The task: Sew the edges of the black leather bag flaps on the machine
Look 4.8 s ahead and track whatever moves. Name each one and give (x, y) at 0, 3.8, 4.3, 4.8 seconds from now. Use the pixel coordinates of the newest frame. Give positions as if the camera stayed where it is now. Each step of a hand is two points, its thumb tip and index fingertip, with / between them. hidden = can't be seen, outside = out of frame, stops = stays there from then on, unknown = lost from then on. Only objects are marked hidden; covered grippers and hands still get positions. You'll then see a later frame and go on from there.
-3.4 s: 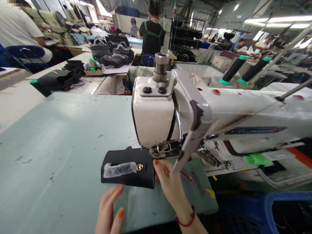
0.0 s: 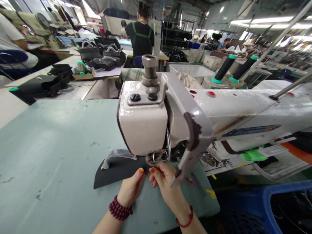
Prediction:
black leather bag flap with wrapped handle: (122, 170) (121, 206) (129, 205) (136, 204)
left hand: (142, 167)/(146, 166) (132, 166)/(135, 153) unknown

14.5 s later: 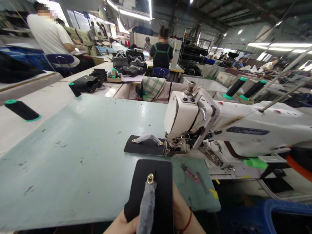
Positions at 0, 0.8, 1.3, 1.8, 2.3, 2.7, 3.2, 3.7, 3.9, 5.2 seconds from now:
black leather bag flap with wrapped handle: (150, 198) (138, 181) (143, 189) (148, 198) (154, 204) (155, 195) (156, 196) (159, 194) (160, 194) (152, 221)
left hand: (143, 212)/(147, 196) (137, 188)/(134, 172) unknown

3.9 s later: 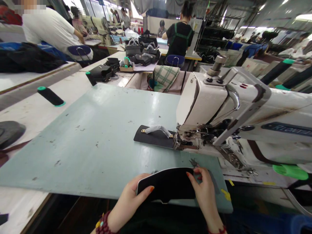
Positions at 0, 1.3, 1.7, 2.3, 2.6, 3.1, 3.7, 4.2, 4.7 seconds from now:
black leather bag flap with wrapped handle: (167, 185) (158, 210) (154, 199) (151, 198) (154, 196) (157, 197) (160, 195) (163, 197) (174, 206)
left hand: (152, 183)/(157, 178) (169, 178)/(164, 187) (158, 163)/(154, 171) (153, 160)/(151, 167) (146, 173)/(157, 175) (155, 196)/(162, 181) (153, 196)/(162, 186) (161, 187)/(168, 191) (172, 190)/(179, 192)
right hand: (190, 171)/(194, 172) (171, 182)/(170, 186) (164, 212)/(159, 217) (168, 203)/(165, 207) (167, 168)/(166, 171) (165, 167)/(166, 170) (168, 170)/(169, 175) (171, 174)/(174, 180) (177, 185)/(181, 191)

